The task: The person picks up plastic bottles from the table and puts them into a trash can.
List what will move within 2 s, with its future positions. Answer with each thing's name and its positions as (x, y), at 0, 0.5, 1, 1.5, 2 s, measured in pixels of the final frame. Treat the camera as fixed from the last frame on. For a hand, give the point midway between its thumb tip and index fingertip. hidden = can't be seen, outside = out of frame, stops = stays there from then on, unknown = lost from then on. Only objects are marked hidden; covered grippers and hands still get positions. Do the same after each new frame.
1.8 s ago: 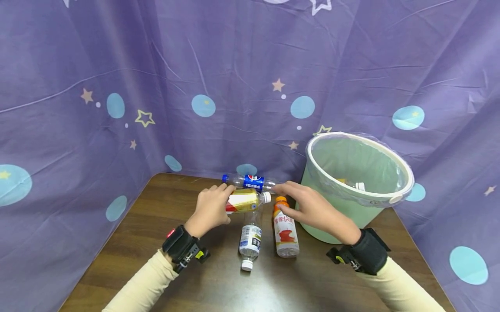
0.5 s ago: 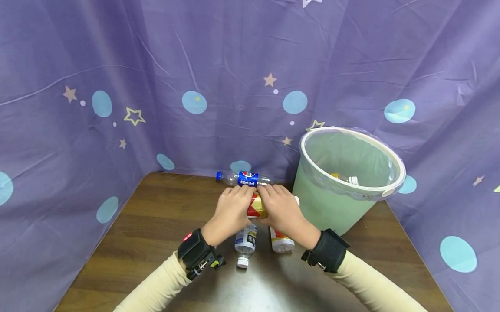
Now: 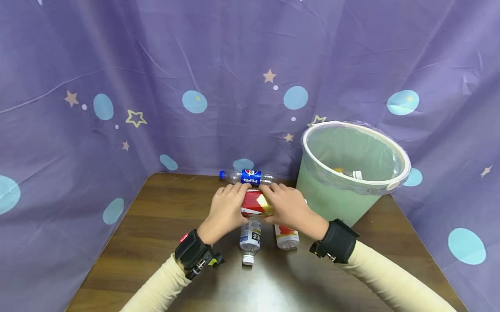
red and gold labeled bottle: (266, 204) (268, 199) (290, 166) (324, 113) (340, 115)
left hand: (254, 203) (240, 197) (242, 199) (243, 203) (245, 206)
right hand: (267, 207) (276, 203) (291, 168) (327, 116) (347, 118)

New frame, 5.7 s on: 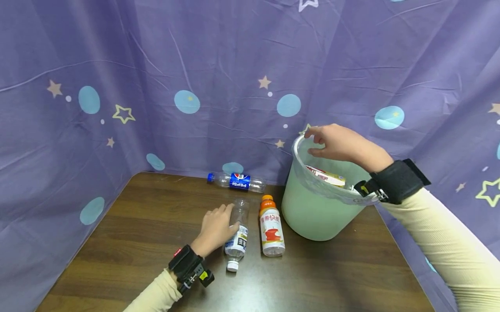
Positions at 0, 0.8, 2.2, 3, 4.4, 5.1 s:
clear bottle with white cap and white label: (237, 234) (238, 233) (234, 224) (231, 211) (253, 212) (254, 214)
left hand: (240, 216) (243, 228) (229, 231) (226, 215) (252, 209) (252, 213)
right hand: (313, 147) (296, 179) (285, 212) (283, 210) (261, 213) (263, 216)

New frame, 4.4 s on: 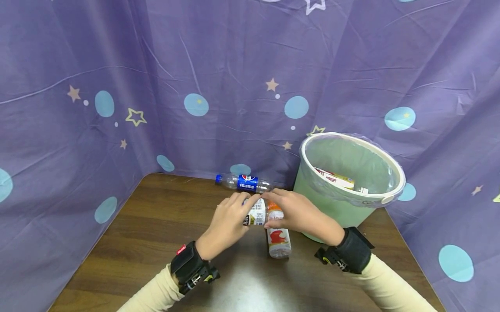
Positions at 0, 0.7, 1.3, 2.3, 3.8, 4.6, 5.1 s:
clear bottle with white cap and white label: (260, 212) (262, 215) (265, 209) (337, 132) (344, 155) (340, 166) (338, 172)
left hand: (259, 210) (259, 214) (253, 211) (243, 212) (239, 220) (241, 224) (241, 223)
right hand: (268, 214) (270, 217) (287, 210) (350, 137) (360, 162) (352, 173) (349, 178)

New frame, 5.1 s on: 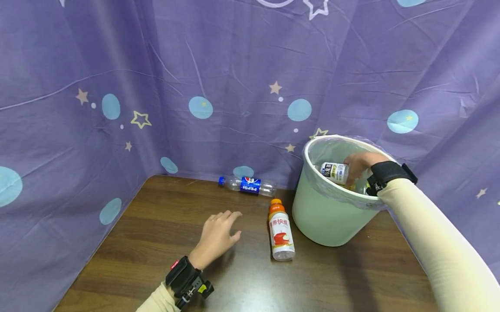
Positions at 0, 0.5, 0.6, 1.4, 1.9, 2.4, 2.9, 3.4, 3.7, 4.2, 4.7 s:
clear bottle with white cap and white label: (341, 174) (338, 179) (338, 179) (332, 180) stops
orange-capped bottle with white and red label: (280, 230) (280, 230) (280, 230) (280, 230) (280, 230) (281, 228) (281, 227) (280, 226) (274, 221) (270, 219) (265, 219)
left hand: (245, 225) (246, 224) (246, 223) (263, 223) (274, 220) (281, 218) (289, 224) (287, 226) (278, 224) (271, 223) (265, 224)
right hand: (352, 180) (346, 181) (346, 181) (339, 169) (334, 150) (333, 149) (317, 182) (316, 201) (313, 206) (306, 217) (300, 228)

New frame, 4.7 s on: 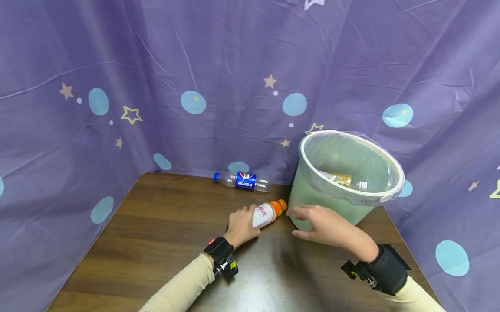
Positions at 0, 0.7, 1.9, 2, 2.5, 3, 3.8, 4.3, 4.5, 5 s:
orange-capped bottle with white and red label: (260, 216) (248, 208) (257, 215) (257, 215) (255, 215) (266, 209) (306, 156) (337, 133) (342, 137) (340, 154)
left hand: (261, 221) (246, 214) (255, 219) (256, 219) (255, 219) (247, 219) (243, 228) stops
right hand: (296, 225) (285, 218) (264, 218) (264, 218) (262, 218) (277, 210) (315, 157) (347, 137) (355, 142) (353, 158)

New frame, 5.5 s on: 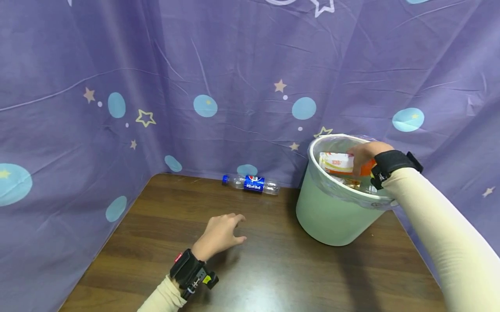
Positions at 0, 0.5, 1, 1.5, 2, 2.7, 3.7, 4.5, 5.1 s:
left hand: (250, 232) (252, 233) (252, 235) (253, 236) (253, 232) (251, 222) (252, 184) (253, 185) (256, 192)
right hand: (358, 170) (357, 176) (355, 175) (357, 168) (355, 161) (334, 187) (318, 236) (371, 189) (397, 154)

